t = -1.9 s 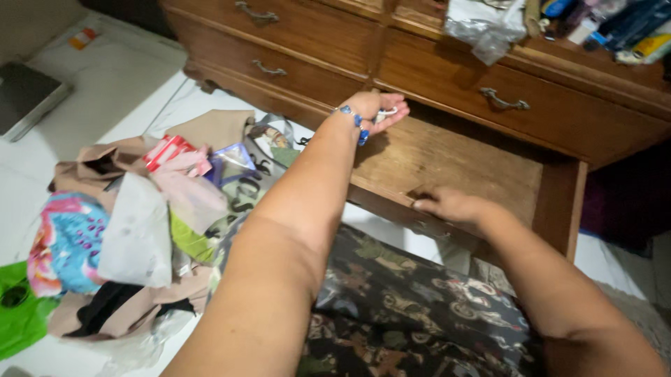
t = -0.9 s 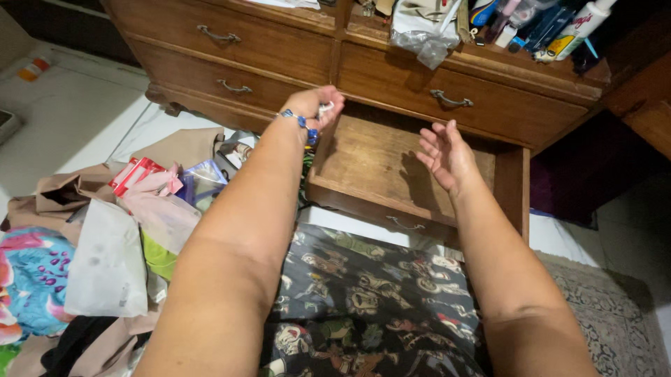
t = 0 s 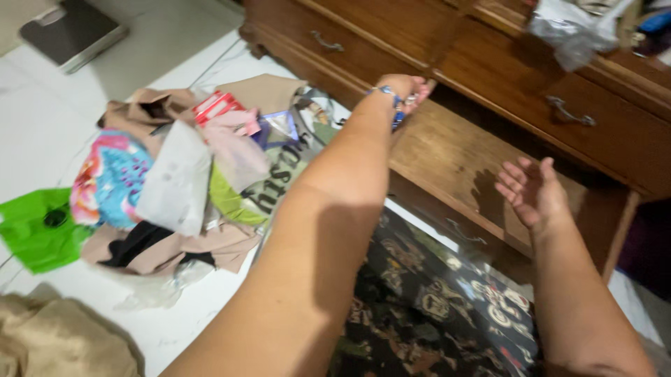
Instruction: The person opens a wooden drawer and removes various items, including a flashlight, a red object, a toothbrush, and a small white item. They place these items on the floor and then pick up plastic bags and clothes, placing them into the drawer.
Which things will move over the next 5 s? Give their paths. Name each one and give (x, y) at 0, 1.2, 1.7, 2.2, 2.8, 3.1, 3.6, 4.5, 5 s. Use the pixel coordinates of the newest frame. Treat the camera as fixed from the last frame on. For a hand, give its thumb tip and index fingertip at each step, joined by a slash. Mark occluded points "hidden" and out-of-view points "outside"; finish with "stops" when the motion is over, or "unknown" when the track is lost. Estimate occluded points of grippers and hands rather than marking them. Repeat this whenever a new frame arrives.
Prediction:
frosted white zip bag: (174, 180) (174, 180) (174, 180) (174, 180) (182, 182) (184, 172) (66, 178) (160, 279) (111, 314)
left hand: (421, 85)/(426, 81) (291, 101)/(286, 106) (233, 161)/(229, 154) (213, 175)/(217, 168) (232, 183)/(220, 178) (183, 150)/(186, 167) (14, 187)/(25, 190) (168, 245)/(175, 244) (210, 236)/(212, 238)
right hand: (551, 159)/(520, 162) (490, 164)/(477, 167) (480, 185)/(474, 183) (469, 179)/(464, 177) (455, 172)/(451, 170) (460, 171)/(456, 169) (452, 168)/(450, 168) (441, 180)/(439, 178) (438, 181)/(438, 181)

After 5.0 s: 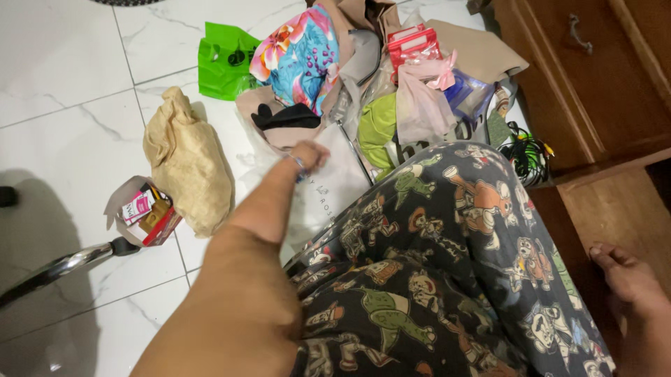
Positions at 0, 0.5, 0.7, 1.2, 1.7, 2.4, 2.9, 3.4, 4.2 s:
sheer pink pouch with bow: (424, 98) (424, 98) (424, 98) (424, 98) (440, 104) (355, 84) (337, 113) stops
red-trimmed clear pouch: (414, 49) (414, 49) (414, 49) (414, 49) (414, 49) (414, 49) (414, 49) (417, 41) (514, 55)
blue-trimmed clear pouch: (469, 95) (469, 95) (469, 95) (469, 95) (469, 95) (469, 95) (469, 95) (440, 75) (496, 96)
left hand: (324, 155)/(324, 157) (301, 157)/(295, 166) (297, 165)/(290, 163) (324, 134)/(325, 131) (445, 82)/(401, 52) (331, 63)/(327, 55) (455, 130)/(445, 75) (404, 43)/(392, 44) (473, 60)/(479, 55)
right hand: (594, 252)/(590, 251) (595, 250)/(591, 249) (592, 250)/(589, 249) (596, 257)/(593, 251) (619, 290)/(617, 285) (604, 297)/(612, 293) (606, 298)/(612, 294) (605, 301)/(605, 300) (615, 278)/(617, 271)

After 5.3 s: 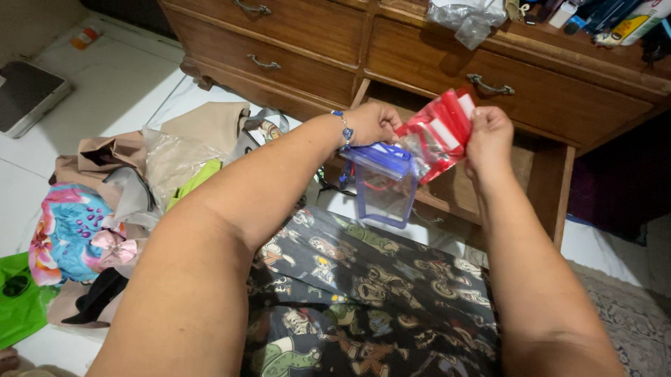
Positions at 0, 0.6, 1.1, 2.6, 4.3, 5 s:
red-trimmed clear pouch: (436, 135) (436, 145) (439, 139) (399, 128) (441, 180) (429, 172)
blue-trimmed clear pouch: (383, 183) (384, 180) (378, 167) (383, 185) (420, 167) (410, 162)
left hand: (394, 142)/(395, 136) (398, 143)/(408, 144) (400, 138)/(402, 136) (398, 138)/(399, 135) outside outside
right hand: (478, 107)/(470, 114) (473, 117)/(460, 115) (482, 126)/(486, 116) (414, 147)/(416, 122) (449, 146)/(438, 146) (448, 139)/(436, 137)

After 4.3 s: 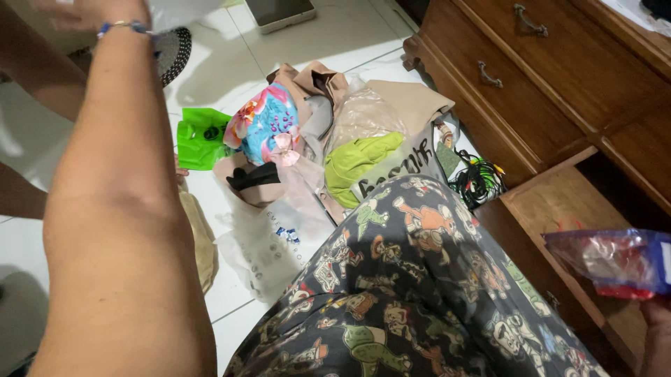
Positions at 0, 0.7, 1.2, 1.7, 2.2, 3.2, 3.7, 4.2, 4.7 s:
small blue and white wrappers: (287, 235) (287, 235) (287, 235) (287, 235) (287, 235) (287, 235) (287, 235) (287, 235) (297, 245)
red-trimmed clear pouch: (619, 285) (603, 267) (591, 233) (550, 220) stops
blue-trimmed clear pouch: (608, 257) (594, 243) (598, 219) (556, 214) stops
white plastic shopping bag: (178, 13) (95, 39) (204, 80) (340, 95) (411, 109) (408, 125) (417, 139) (424, 132) (413, 130)
left hand: outside outside (248, 41)/(249, 38) (423, 146)/(437, 131) (383, 106)/(383, 46) (376, 93)/(392, 80) (318, 108)/(319, 97) (301, 235)/(284, 222) (293, 247)/(296, 238)
right hand: (657, 258)/(639, 248) (659, 249)/(641, 237) (667, 242)/(646, 235) (513, 162)/(523, 139) (477, 130)/(466, 123) (441, 162)/(480, 112) (473, 139)/(474, 136) (461, 141)/(450, 136) (449, 154)/(441, 151)

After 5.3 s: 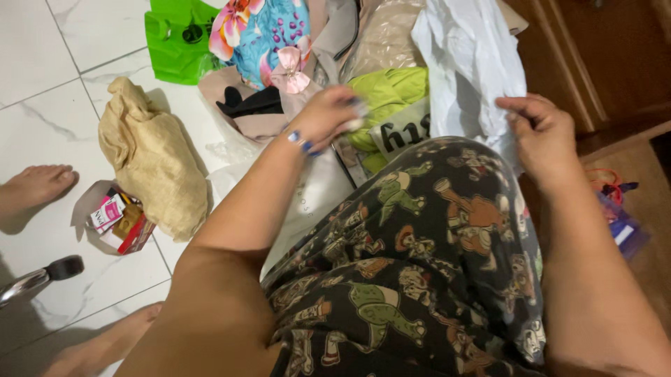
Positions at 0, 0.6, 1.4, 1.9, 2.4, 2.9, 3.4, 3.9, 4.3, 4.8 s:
small blue and white wrappers: (356, 111) (485, 106) (485, 106) (485, 106) (485, 106) hidden hidden hidden hidden hidden
white plastic shopping bag: (474, 73) (517, 78) (495, 86) (511, 78) (603, 87) (325, 194) (272, 194) stops
lime green cloth: (392, 105) (392, 105) (392, 105) (392, 105) (392, 105) (392, 105) (392, 105) (400, 84) (373, 70) (300, 121)
left hand: (359, 112)/(362, 103) (430, 56)/(428, 51) (302, 187)/(294, 183) (475, 97)/(467, 80) (339, 82)/(360, 49) (258, 111)/(260, 120) (312, 113)/(311, 101) (378, 84)/(375, 51) (347, 18)/(355, 7) (273, 92)/(256, 71)
right hand: (509, 116)/(500, 106) (546, 113)/(545, 92) (528, 124)/(522, 106) (548, 122)/(535, 100) (535, 129)/(514, 99) (476, 165)/(473, 145) (490, 160)/(476, 163) (493, 161)/(480, 168) stops

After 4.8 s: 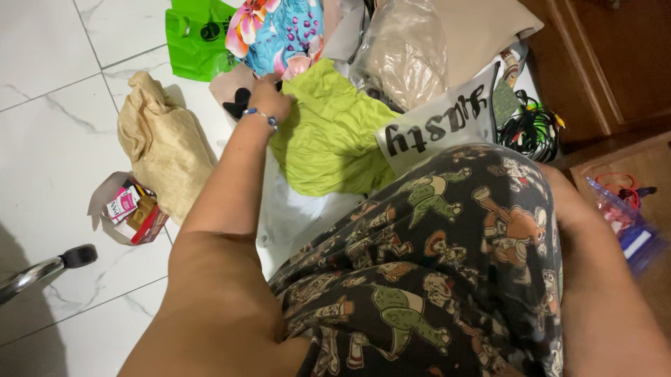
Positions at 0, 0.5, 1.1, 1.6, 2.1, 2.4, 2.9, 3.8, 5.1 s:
lime green cloth: (330, 131) (308, 123) (308, 123) (308, 123) (341, 104) (346, 106) (322, 106) (335, 106) (294, 61)
frosted bag with black script lettering: (438, 126) (435, 123) (382, 101) (419, 143) hidden hidden hidden hidden hidden
crumpled clear plastic bag: (404, 52) (404, 52) (404, 52) (404, 52) (404, 52) (404, 52) (404, 52) (356, 30) (360, 52)
left hand: (292, 97)/(277, 75) (376, 125)/(393, 101) (309, 40)/(316, 46) (387, 157)/(372, 120) (350, 106)/(350, 64) (313, 70)/(316, 54) (424, 92)/(458, 55) (308, 48)/(311, 46) (286, 26)/(291, 27)

